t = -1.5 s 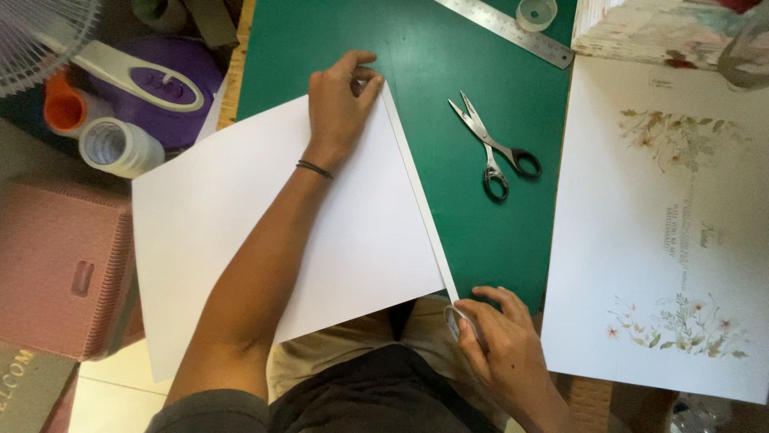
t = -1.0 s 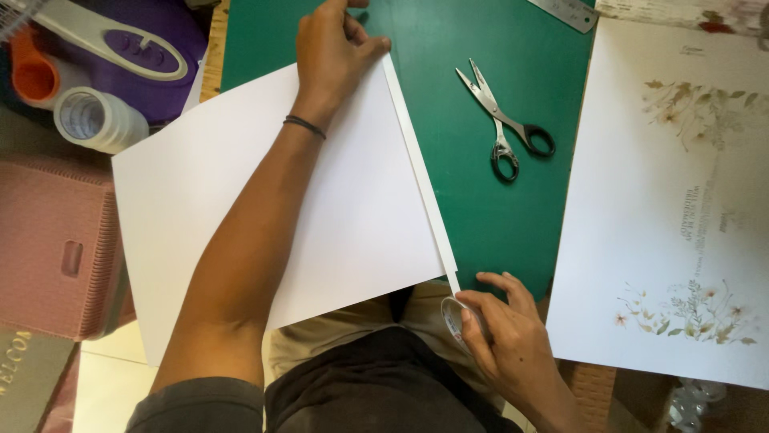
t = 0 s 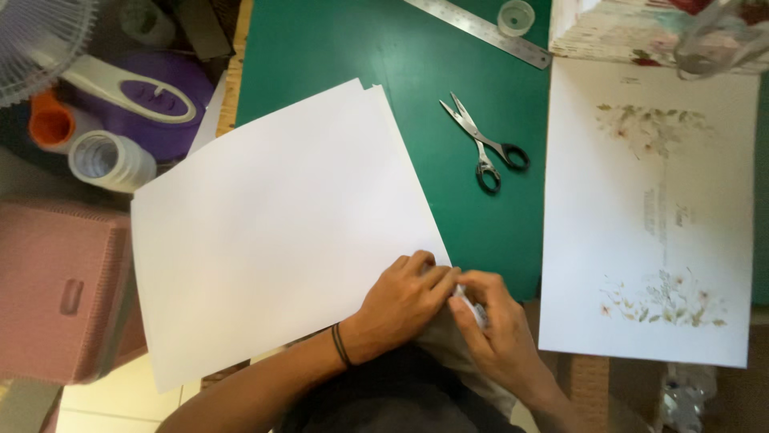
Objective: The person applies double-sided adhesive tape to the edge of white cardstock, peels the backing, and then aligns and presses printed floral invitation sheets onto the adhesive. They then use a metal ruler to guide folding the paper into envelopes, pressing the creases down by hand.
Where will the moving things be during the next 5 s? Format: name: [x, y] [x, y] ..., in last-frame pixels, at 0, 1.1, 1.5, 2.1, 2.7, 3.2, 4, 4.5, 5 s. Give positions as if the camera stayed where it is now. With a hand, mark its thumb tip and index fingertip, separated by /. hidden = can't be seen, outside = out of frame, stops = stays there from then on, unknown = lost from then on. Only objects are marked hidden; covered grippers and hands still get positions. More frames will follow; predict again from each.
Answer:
white double-sided tape roll: [471, 308] [433, 301] [428, 389] [437, 298] [418, 281] [425, 295] [425, 295] [426, 311] [415, 326]
black-handled scissors: [481, 141] [502, 159] [510, 165] [496, 153] stops
white floral invitation sheets printed "Ana": [282, 223] [260, 246] [265, 235] [265, 232] [261, 226] [271, 233] [278, 227] [268, 229] [266, 239]
left hand: [443, 295]/[453, 269] [447, 258]/[435, 262] [458, 323]/[447, 315] [399, 257]/[388, 193] [401, 175]/[410, 149] [342, 80]/[334, 66] [350, 72]/[331, 54] [419, 266]/[436, 249] [430, 284]/[432, 274]
right hand: [456, 302]/[462, 281] [565, 297]/[522, 265] [514, 198]/[530, 176] [448, 313]/[444, 303] [440, 322]/[437, 295] [447, 309]/[447, 287] [447, 305]/[443, 287] [449, 309]/[444, 288] [517, 193]/[527, 161]

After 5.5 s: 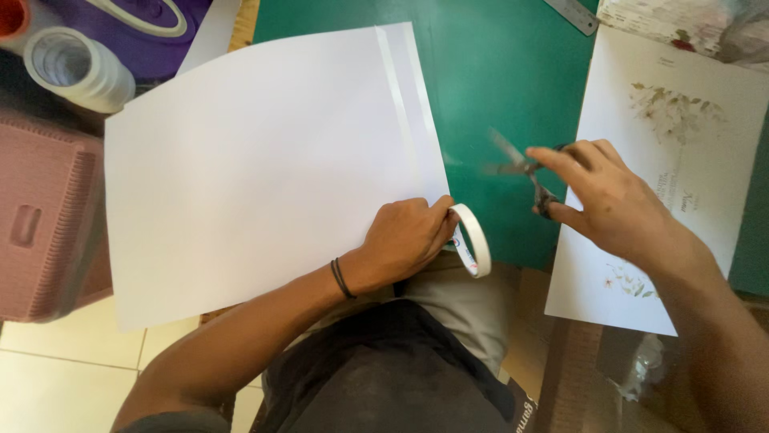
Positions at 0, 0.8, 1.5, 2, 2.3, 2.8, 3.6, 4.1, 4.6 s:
white double-sided tape roll: [470, 241] [473, 235] [545, 79] stops
black-handled scissors: [531, 168] [533, 124] [524, 144] stops
white floral invitation sheets printed "Ana": [274, 166] [279, 172] [267, 178] [352, 151] [353, 163] [372, 188] [444, 294] [517, 425] [439, 309]
left hand: [456, 216]/[444, 212] [460, 213]/[450, 214] [403, 273]/[411, 202] [173, 200]/[182, 192] [179, 224]/[192, 231] [152, 387]/[223, 358] [295, 214]/[234, 143] [106, 242]/[187, 196] outside/[111, 180]
right hand: [546, 201]/[535, 157] [524, 169]/[527, 159] [437, 196]/[431, 167] [613, 260]/[579, 256] [368, 388]/[351, 386] [462, 197]/[466, 189] [685, 220]/[691, 157] outside outside

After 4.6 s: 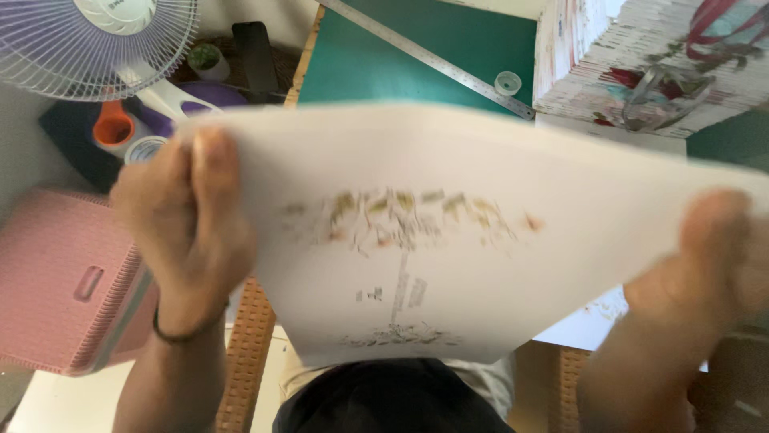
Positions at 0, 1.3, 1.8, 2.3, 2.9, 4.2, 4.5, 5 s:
white floral invitation sheets printed "Ana": [421, 253] [399, 233] [394, 237] [392, 237] [396, 234] [395, 230] [394, 231] [388, 229]
left hand: [210, 134]/[233, 186] [365, 137]/[366, 120] [337, 154]/[316, 126] [335, 161]/[320, 142] [337, 158]/[320, 135] [337, 158]/[318, 132] [336, 159]/[318, 128] [339, 161]/[315, 136]
right hand: [703, 210]/[671, 219] [373, 142]/[378, 134] [436, 138]/[442, 139] [327, 118]/[326, 118] [323, 110]/[326, 102] [330, 110]/[329, 110] [332, 122]/[327, 115] [448, 140]/[446, 139]

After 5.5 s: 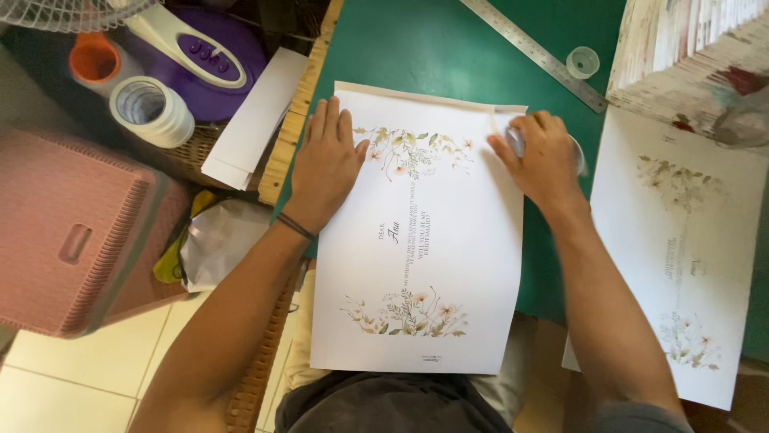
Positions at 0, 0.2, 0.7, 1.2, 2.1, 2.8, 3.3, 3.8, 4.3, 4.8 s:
white floral invitation sheets printed "Ana": [418, 232] [420, 231] [420, 229] [416, 236] [416, 234] [418, 237] [421, 234] [425, 144] [408, 233] [419, 237]
white tape backing strip: [511, 135] [494, 105] [721, 242] hidden hidden hidden hidden hidden hidden hidden
left hand: [367, 145]/[343, 112] [367, 146]/[343, 114] [368, 145]/[346, 110] [363, 131]/[346, 100] [372, 137]/[358, 90] [373, 139]/[335, 90] [372, 134]/[340, 87] [328, 108]/[346, 96] [336, 119]/[333, 94] [382, 118]/[375, 81]
right hand: [491, 141]/[513, 130] [494, 110]/[504, 106] [716, 248]/[709, 254] [697, 256]/[731, 237] [470, 129]/[478, 121] [465, 147]/[470, 106] [444, 163]/[455, 97] [448, 266]/[421, 240] [501, 102]/[532, 60] [417, 113]/[409, 104]

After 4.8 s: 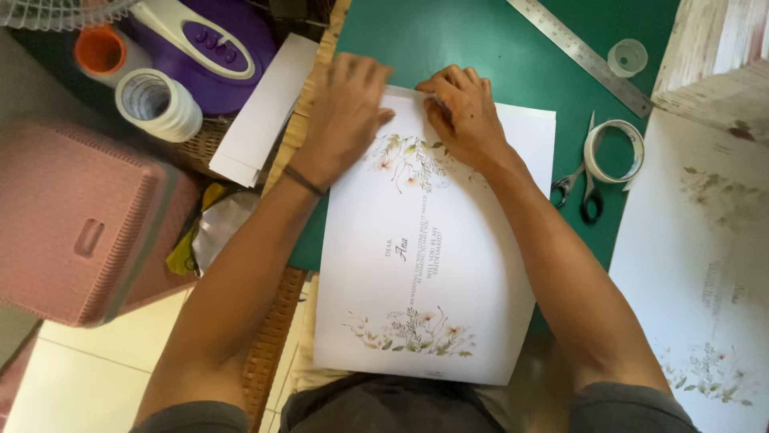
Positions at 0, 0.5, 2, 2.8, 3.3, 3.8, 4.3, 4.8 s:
left hand: [391, 113]/[384, 73] [408, 127]/[405, 97] [378, 142]/[346, 101] stops
right hand: [430, 108]/[420, 97] [427, 121]/[434, 105] [354, 62]/[350, 50] [357, 58]/[354, 57] [359, 65]/[357, 58] [356, 71]/[359, 71] [353, 64]/[360, 67] [349, 71]/[355, 60]

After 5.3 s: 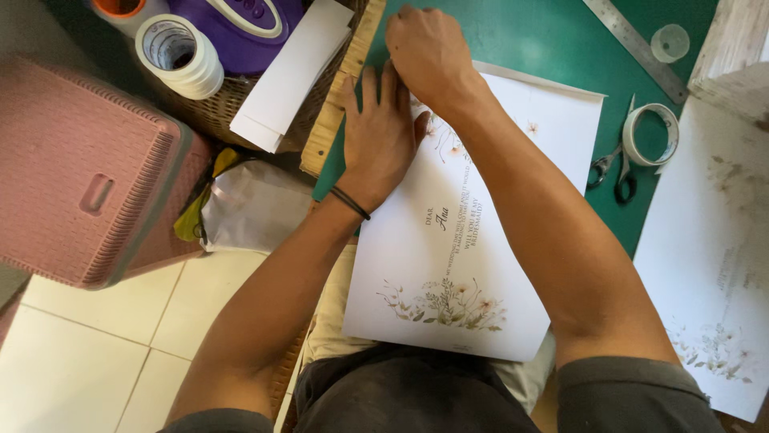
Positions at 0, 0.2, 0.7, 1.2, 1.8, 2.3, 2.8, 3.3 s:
left hand: [426, 115]/[400, 70] [426, 116]/[398, 73] [424, 113]/[398, 72] [426, 116]/[399, 73] [425, 115]/[394, 70] [425, 118]/[396, 69] [438, 116]/[431, 61] [424, 115]/[395, 65]
right hand: [400, 51]/[408, 44] [408, 39]/[414, 38] [404, 35]/[414, 32] [415, 34]/[422, 37] [708, 280]/[719, 267] [703, 218]/[712, 204] [454, 99]/[459, 88] [570, 119]/[580, 124]

